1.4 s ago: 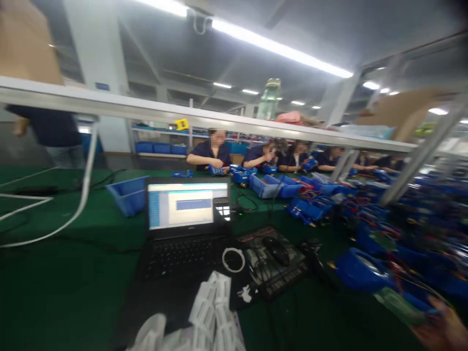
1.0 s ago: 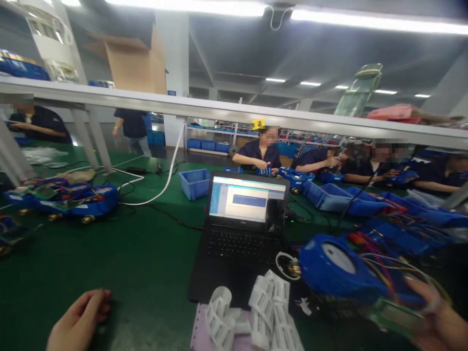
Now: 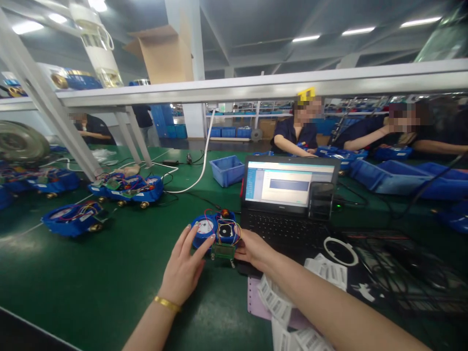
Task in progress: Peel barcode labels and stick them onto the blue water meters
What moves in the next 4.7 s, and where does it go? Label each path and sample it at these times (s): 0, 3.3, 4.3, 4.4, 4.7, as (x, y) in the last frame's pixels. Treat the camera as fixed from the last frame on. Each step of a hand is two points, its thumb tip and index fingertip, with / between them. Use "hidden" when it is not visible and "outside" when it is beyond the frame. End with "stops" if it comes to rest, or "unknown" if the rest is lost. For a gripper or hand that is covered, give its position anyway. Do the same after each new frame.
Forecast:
black computer mouse: (413, 267) (403, 251) (419, 255) (421, 256) (423, 257)
left hand: (197, 257)/(212, 239) (230, 228)/(226, 234) (252, 282)/(259, 271) (260, 292)/(267, 282) (274, 314)/(283, 305)
right hand: (229, 223)/(228, 232) (399, 258)/(403, 244) unknown

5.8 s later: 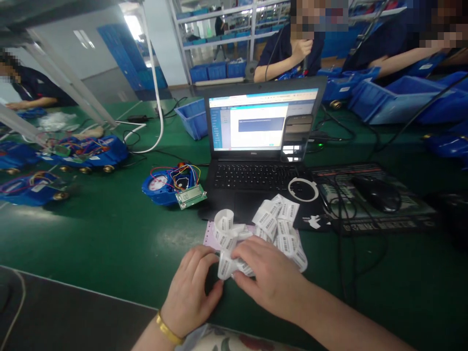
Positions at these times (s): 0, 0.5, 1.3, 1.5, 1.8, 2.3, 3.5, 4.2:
blue water meter with wired circuit board: (170, 184) (170, 184) (170, 184) (170, 184) (170, 184) (170, 184) (169, 197) (171, 190)
strip of white barcode labels: (260, 237) (262, 234) (263, 234) (263, 233) (263, 234) (261, 237) (254, 252) (254, 252)
single small barcode sticker: hidden hidden (240, 244) (241, 247) (245, 250) (260, 244) (199, 191) (187, 197)
left hand: (216, 277)/(220, 262) (224, 275)/(227, 281) (232, 253)/(235, 259) (232, 255)/(237, 260) (233, 258)/(239, 262) (232, 254)/(235, 257) (145, 186)/(156, 192) (144, 183)/(155, 189)
right hand: (240, 270)/(232, 262) (249, 251)/(246, 249) (252, 244)/(247, 237) (251, 245)/(245, 240) (252, 247)/(247, 246) (263, 244)/(262, 249) (207, 186)/(205, 188) (193, 192)/(192, 192)

